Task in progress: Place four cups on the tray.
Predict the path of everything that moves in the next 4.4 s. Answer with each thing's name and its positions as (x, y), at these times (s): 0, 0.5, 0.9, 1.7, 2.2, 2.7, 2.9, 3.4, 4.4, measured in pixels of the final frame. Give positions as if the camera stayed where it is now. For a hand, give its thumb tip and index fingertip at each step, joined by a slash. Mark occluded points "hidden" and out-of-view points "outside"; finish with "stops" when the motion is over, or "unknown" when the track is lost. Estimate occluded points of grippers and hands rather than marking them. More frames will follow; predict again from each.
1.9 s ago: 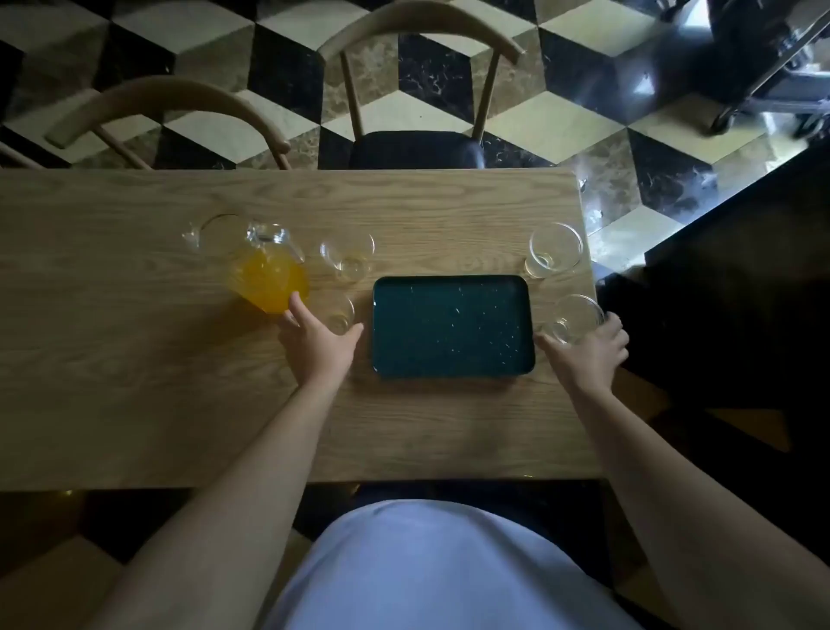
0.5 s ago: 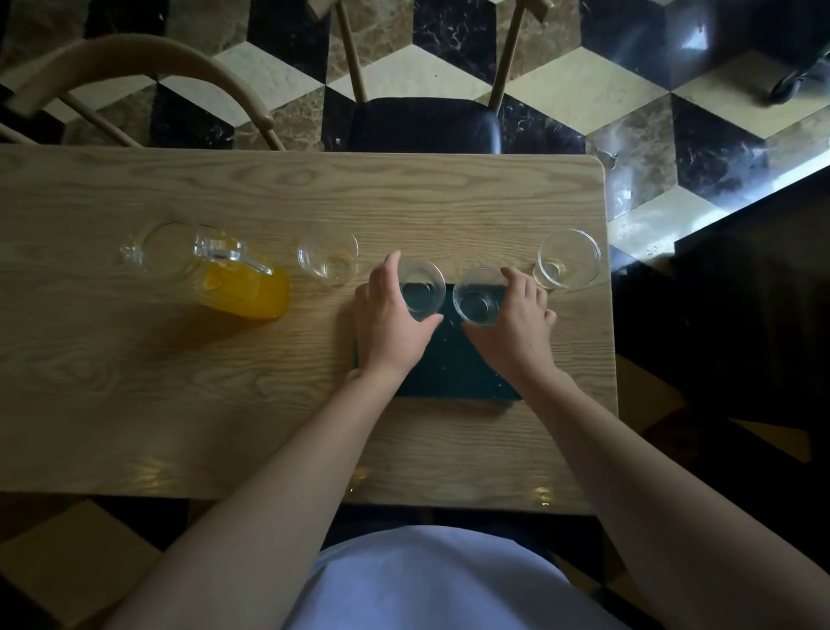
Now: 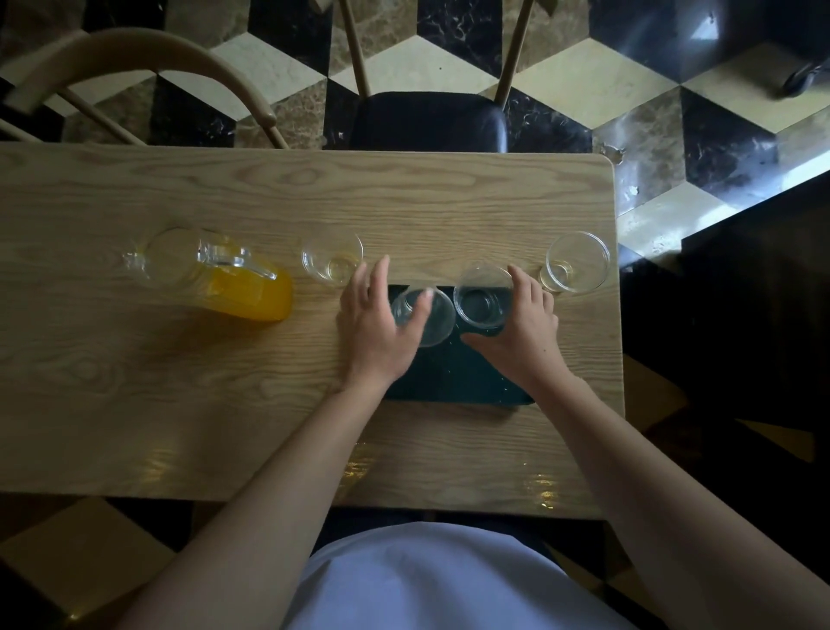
clear plastic cup: (423, 317) (420, 352) (420, 354) (413, 332) (409, 301) stops
clear plastic cup: (333, 256) (333, 256) (333, 256) (333, 256) (333, 256) (339, 251) (340, 253) (348, 242) (418, 377)
clear plastic cup: (575, 264) (575, 264) (575, 264) (575, 264) (575, 264) (575, 263) (572, 262) (573, 260) (487, 377)
left hand: (427, 291)/(382, 254) (388, 282)/(361, 256) (411, 391)/(413, 354) (389, 322)/(385, 318) (378, 302)/(373, 290) (369, 259)/(308, 214) (364, 267)/(315, 213) (379, 259)/(320, 200) (439, 407)/(407, 340)
right hand: (463, 333)/(512, 265) (535, 286)/(567, 250) (481, 357)/(484, 344) (442, 340)/(438, 338) (428, 336)/(432, 308) (550, 268)/(608, 240) (544, 269)/(604, 225) (548, 277)/(606, 225) (463, 410)/(503, 340)

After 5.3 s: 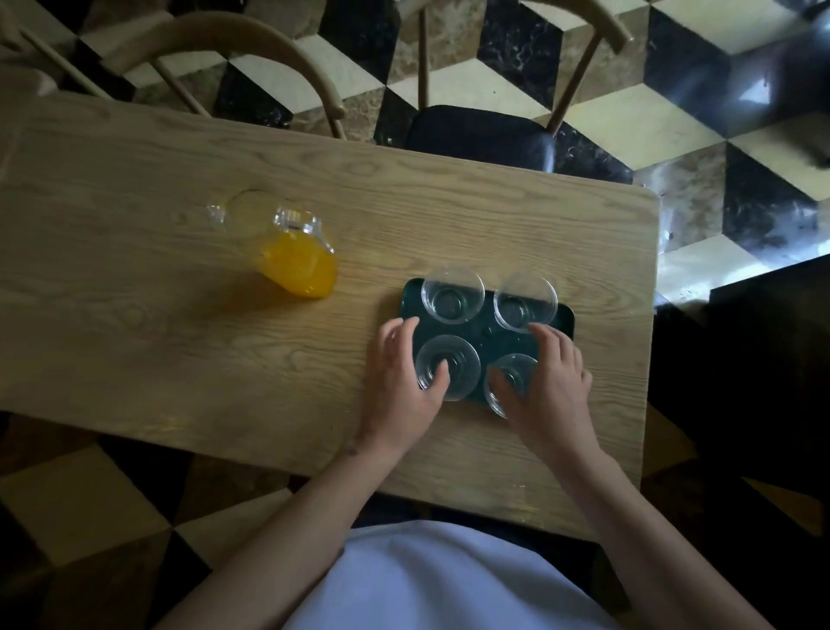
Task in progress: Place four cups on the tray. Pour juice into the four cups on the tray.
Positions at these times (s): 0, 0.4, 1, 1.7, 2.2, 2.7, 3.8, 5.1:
ribbed glass juice pitcher: (281, 246) (281, 246) (264, 241) (328, 222) (602, 400) (618, 473) (607, 481) (624, 487)
left hand: (443, 361)/(413, 319) (262, 307)/(273, 306) (186, 239)/(232, 237) (197, 177)/(284, 182) (504, 361)/(552, 344) (530, 440)/(572, 424) (534, 458)/(567, 450) (552, 470)/(580, 459)
right hand: (490, 369)/(530, 323) (348, 274)/(351, 248) (275, 225)/(280, 223) (321, 187)/(346, 202) (654, 374)/(708, 405) (628, 434)/(660, 466) (569, 407)/(609, 436) (561, 406)/(599, 433)

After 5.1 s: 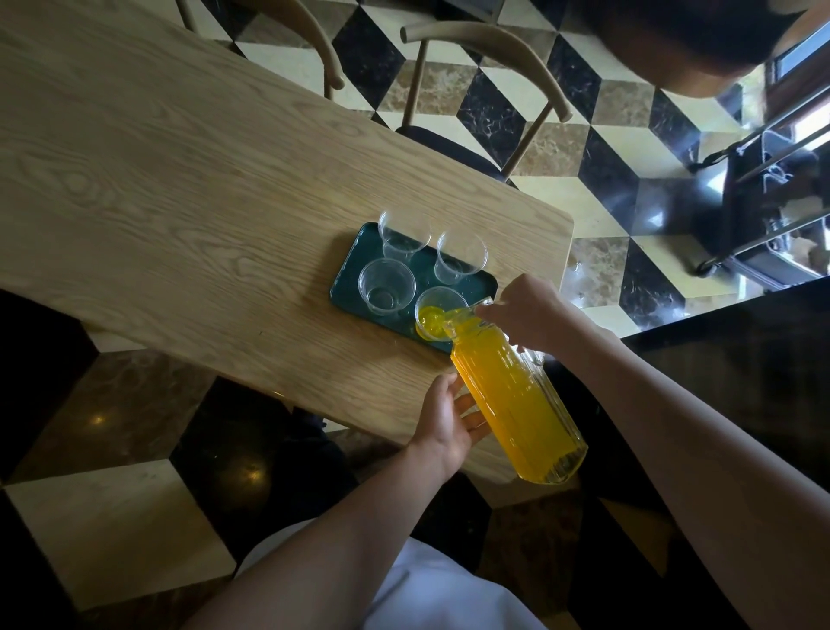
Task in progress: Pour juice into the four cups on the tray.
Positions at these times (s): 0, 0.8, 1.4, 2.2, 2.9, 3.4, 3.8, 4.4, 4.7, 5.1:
ribbed glass juice pitcher: (514, 396) (524, 395) (536, 389) (507, 355) (523, 319) (529, 310) stops
left hand: (459, 374)/(483, 373) (470, 370)/(495, 370) (479, 365)/(501, 364) (457, 334)/(478, 336) (477, 299)/(486, 309) (476, 290)/(498, 300) (480, 291)/(505, 291) (482, 299)/(503, 298) stops
right hand: (477, 307)/(502, 332) (484, 295)/(511, 321) (492, 285)/(519, 311) (512, 270)/(530, 306) (552, 280)/(560, 297) (526, 244)/(549, 268) (511, 237)/(538, 256) (494, 234)/(521, 251) stops

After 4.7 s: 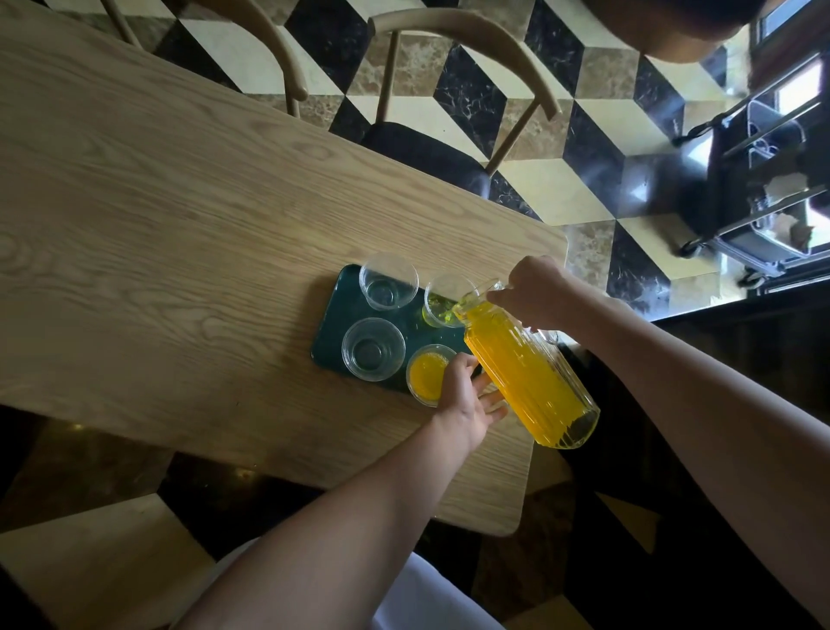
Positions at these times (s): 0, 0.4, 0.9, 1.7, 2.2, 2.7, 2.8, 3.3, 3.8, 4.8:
ribbed glass juice pitcher: (528, 369) (531, 371) (536, 367) (550, 360) (560, 355) (578, 350) (584, 347) (604, 339) (574, 332) (495, 330)
left hand: (477, 359)/(495, 355) (480, 361)/(500, 356) (480, 360)/(503, 354) (492, 354)/(508, 347) (499, 351)/(523, 343) (511, 344)/(532, 333) (514, 343)/(536, 332) (527, 337)/(549, 325) (518, 334)/(532, 318) (443, 326)/(466, 311)
right hand: (489, 292)/(520, 314) (490, 294)/(520, 317) (490, 289)/(519, 310) (499, 278)/(525, 294) (504, 269)/(530, 279) (517, 254)/(550, 274) (523, 249)/(557, 268) (534, 237)/(575, 254) (542, 230)/(583, 261) (472, 275)/(499, 289)

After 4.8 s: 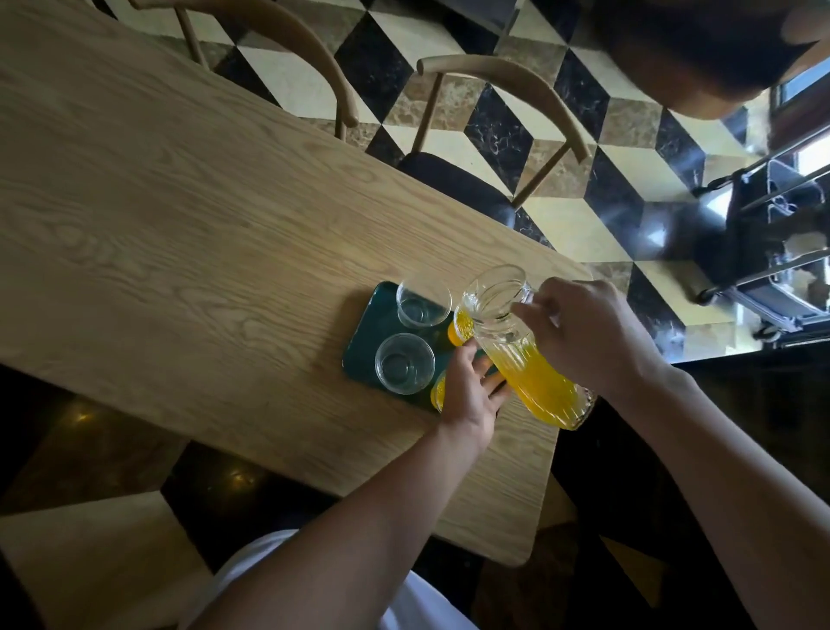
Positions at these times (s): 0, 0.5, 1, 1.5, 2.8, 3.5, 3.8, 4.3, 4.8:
ribbed glass juice pitcher: (528, 355) (512, 356) (510, 350) (510, 347) (528, 330) (540, 325) (547, 321) (529, 318) (504, 342)
left hand: (476, 347)/(498, 335) (458, 356)/(473, 344) (454, 351)/(465, 347) (453, 347)/(456, 354) (468, 334)/(487, 327) (477, 330)/(486, 332) (478, 324)/(482, 326) (468, 314)/(469, 312) (456, 318)/(469, 316)
right hand: (514, 300)/(537, 316) (477, 291)/(509, 310) (455, 284)/(485, 294) (453, 283)/(476, 290) (463, 259)/(486, 264) (469, 250)/(496, 255) (472, 243)/(502, 245) (473, 229)/(522, 247) (503, 275)/(533, 308)

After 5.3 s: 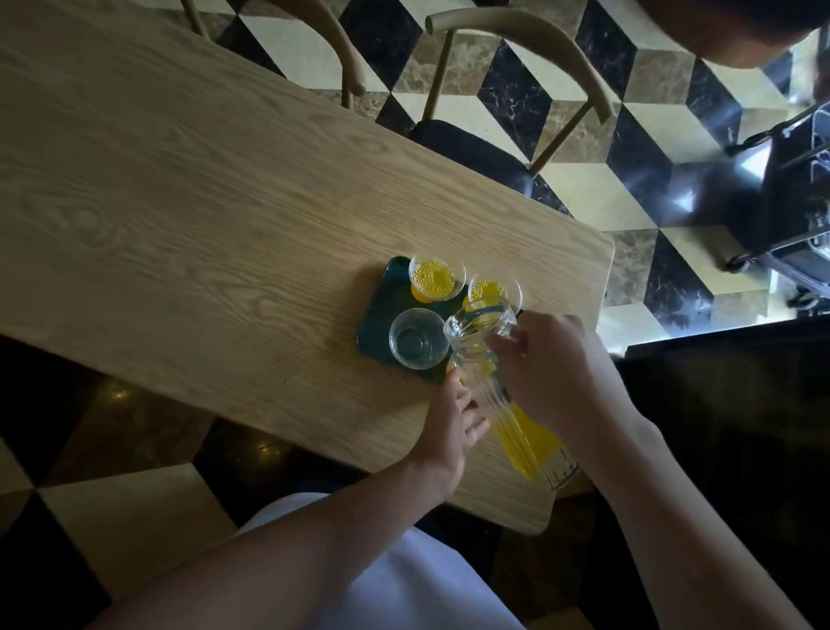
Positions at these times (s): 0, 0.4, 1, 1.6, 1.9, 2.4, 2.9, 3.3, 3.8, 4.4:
ribbed glass juice pitcher: (508, 403) (495, 418) (493, 422) (494, 418) (494, 416) (501, 414) (511, 408) (522, 401) (533, 391) (533, 364)
left hand: (462, 383)/(480, 371) (446, 415)/(447, 401) (445, 413)/(448, 402) (446, 418)/(448, 407) (444, 416)/(448, 404) (449, 415)/(454, 403) (455, 408)/(462, 393) (460, 407)/(467, 390) (469, 406)/(487, 381) (485, 404)/(500, 360)
right hand: (491, 328)/(515, 354) (461, 343)/(483, 365) (453, 338)/(468, 360) (452, 339)/(456, 347) (448, 336)/(451, 344) (447, 329)/(453, 331) (441, 319)/(454, 320) (441, 312)/(458, 317) (430, 304)/(456, 309) (423, 289)/(440, 288)

